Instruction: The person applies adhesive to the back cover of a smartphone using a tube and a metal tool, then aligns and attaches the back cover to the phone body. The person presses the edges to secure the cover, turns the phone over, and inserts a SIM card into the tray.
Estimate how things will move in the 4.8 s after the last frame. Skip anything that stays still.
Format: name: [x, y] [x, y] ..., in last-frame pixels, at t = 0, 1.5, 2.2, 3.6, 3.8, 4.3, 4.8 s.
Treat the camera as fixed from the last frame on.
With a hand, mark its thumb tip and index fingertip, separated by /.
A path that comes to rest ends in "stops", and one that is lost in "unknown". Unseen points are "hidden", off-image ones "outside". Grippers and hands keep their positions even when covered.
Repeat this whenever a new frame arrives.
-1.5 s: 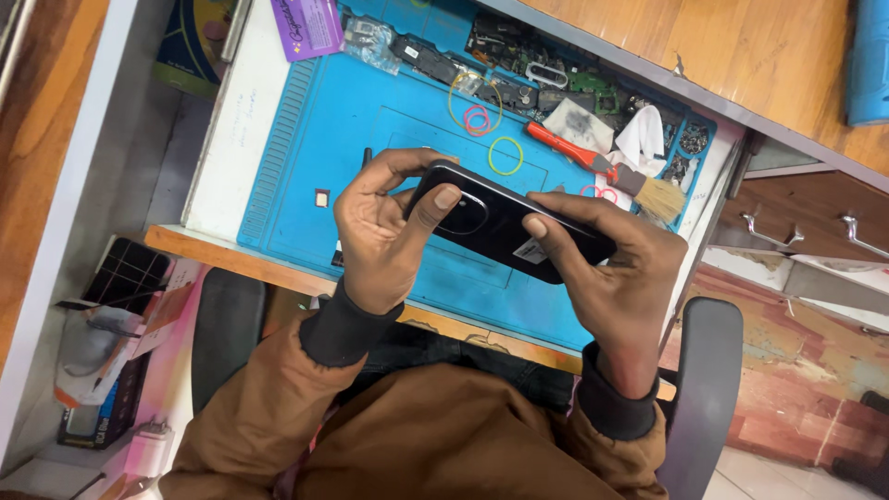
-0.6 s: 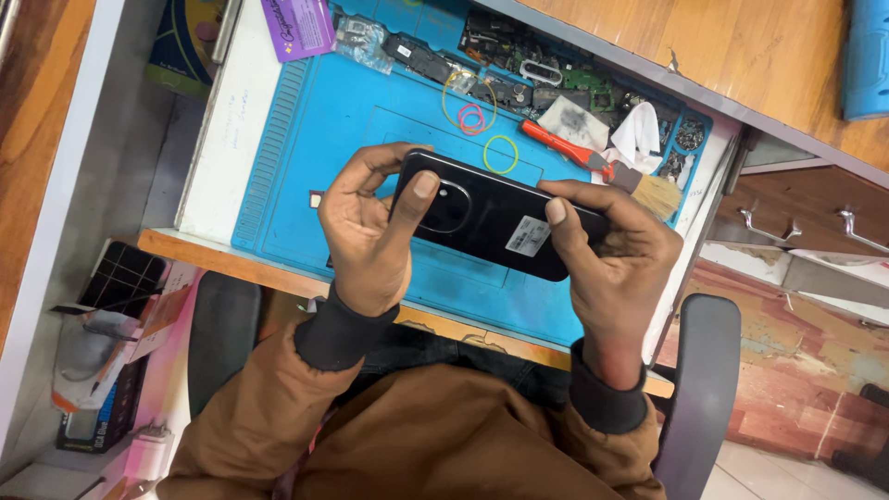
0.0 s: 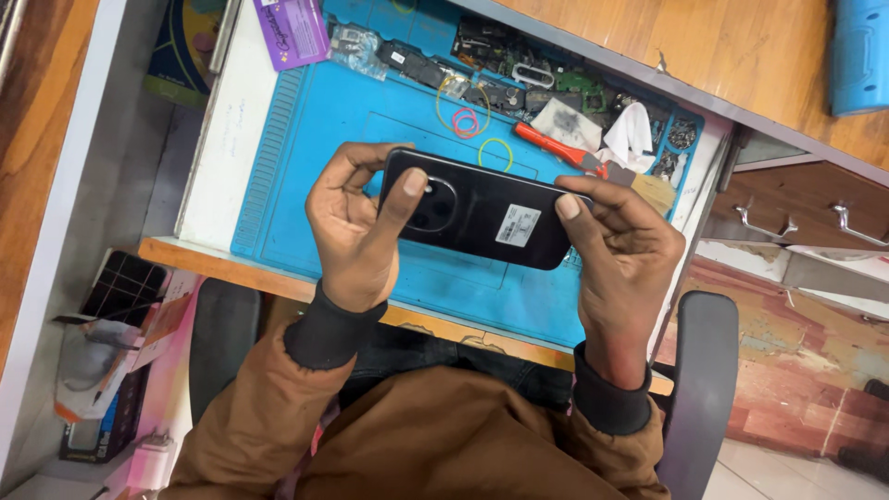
black smartphone: [482, 210] [512, 250] [500, 244] [481, 238] [453, 218] [477, 267] [504, 227]
left hand: [418, 179]/[404, 155] [510, 269]/[493, 244] [495, 259]/[489, 222] [474, 231]/[474, 186] [449, 216]/[445, 169] [465, 276]/[460, 257] [465, 239]/[487, 231]
right hand: [563, 206]/[574, 181] [541, 220]/[531, 190] [549, 206]/[541, 180] [511, 224]/[540, 127] [487, 249]/[500, 169] [533, 225]/[535, 184] [540, 252]/[532, 214]

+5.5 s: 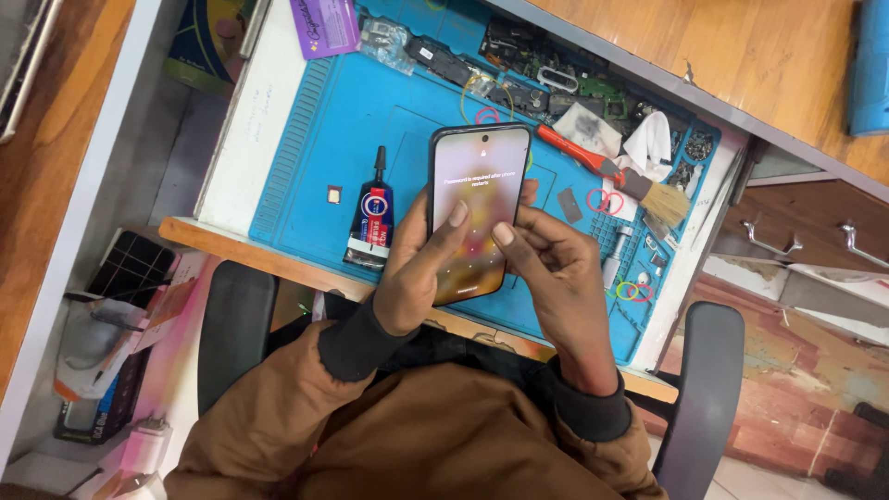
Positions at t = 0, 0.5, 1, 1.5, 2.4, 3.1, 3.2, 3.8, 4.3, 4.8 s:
black smartphone: [476, 212] [293, 124] [245, 116] [226, 121] [332, 151] [287, 136] [274, 132] [363, 213] [386, 277] [395, 284]
red and blue adhesive tube: [372, 217] [372, 217] [438, 178] [453, 162] stops
small dark SIM tray: [333, 194] hidden hidden hidden [464, 195] [382, 169] [373, 165] hidden hidden [445, 225]
white SIM card: [438, 149] [438, 149] [438, 149] [438, 149] [438, 149] [438, 149] [438, 149] hidden hidden [468, 229]
left hand: [462, 206]/[498, 169] [262, 133]/[303, 74] [133, 111]/[258, 70] [133, 103]/[235, 71] [351, 151]/[249, 42] [372, 165]/[367, 157] [362, 160]/[357, 155] [402, 210]/[369, 156] [411, 284]/[386, 204] [415, 311]/[402, 231]
right hand: [503, 234]/[492, 215] [424, 183]/[422, 109] [448, 169]/[450, 96] [355, 208]/[341, 163] [479, 190]/[481, 168] [436, 189]/[446, 144] [438, 182]/[447, 155] [439, 163]/[435, 155] [456, 177]/[464, 158] [471, 236]/[468, 212]

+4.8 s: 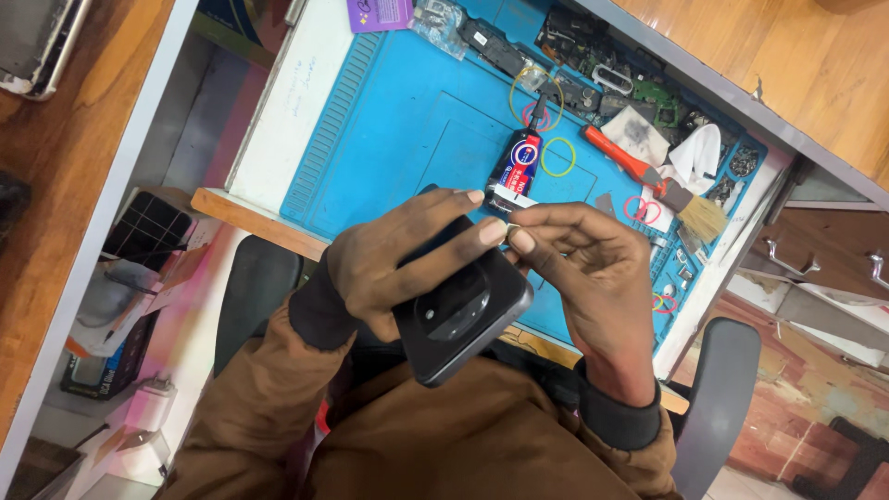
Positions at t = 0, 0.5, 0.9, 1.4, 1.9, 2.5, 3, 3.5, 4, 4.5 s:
black smartphone: [453, 289] [458, 308] [458, 309] [467, 316] [472, 313] [431, 258] [430, 181] [453, 184] [441, 184] [414, 174]
small dark SIM tray: [507, 231] [505, 236] [505, 242] [511, 244] [508, 245] [509, 242] [518, 214] [485, 247] [477, 258] [479, 253]
left hand: [466, 316]/[472, 237] [395, 381]/[505, 249] [416, 379]/[507, 250] [437, 335]/[487, 266] [472, 288]/[484, 272] [495, 267]/[492, 201] [473, 202]/[472, 162] [444, 169]/[397, 93] [444, 174]/[392, 97] [441, 179]/[400, 126]
right hand: [523, 240]/[522, 215] [523, 241]/[519, 224] [518, 248]/[518, 229] [542, 236]/[511, 221] [521, 245]/[515, 223] [526, 248]/[518, 226] [534, 226]/[531, 214] [499, 256]/[489, 250] [491, 261]/[484, 262] [494, 261]/[483, 266]

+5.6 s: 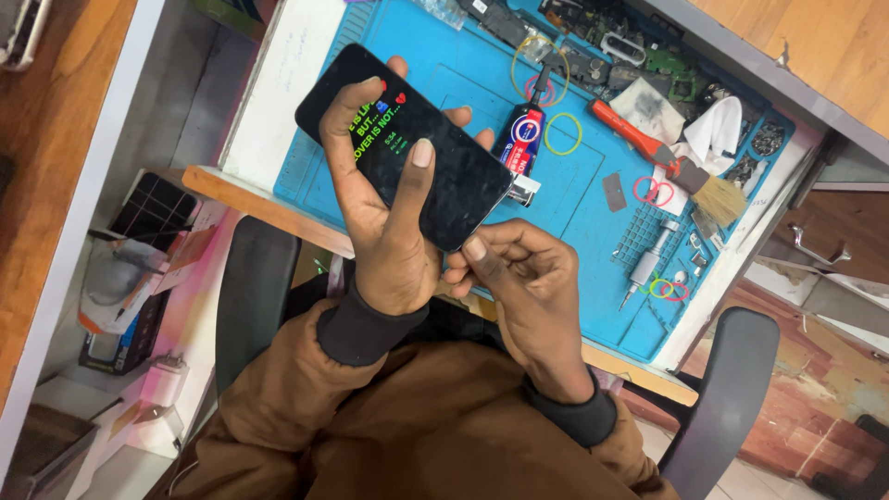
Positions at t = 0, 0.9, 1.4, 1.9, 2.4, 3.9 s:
black smartphone: [406, 149] [415, 157] [415, 156] [386, 173] [439, 220] [477, 199]
stained white cleaning wipe: [647, 111] [647, 111] [647, 111] [647, 111] [647, 111] [482, 181]
left hand: [430, 147]/[383, 94] [439, 151]/[389, 97] [438, 152]/[366, 86] [420, 196]/[271, 93] [465, 227]/[390, 112] [528, 180]/[540, 155]
right hand: [472, 247]/[466, 249] [469, 251]/[461, 254] [471, 248]/[461, 254] [508, 215]/[527, 174] [668, 145]/[679, 111] outside

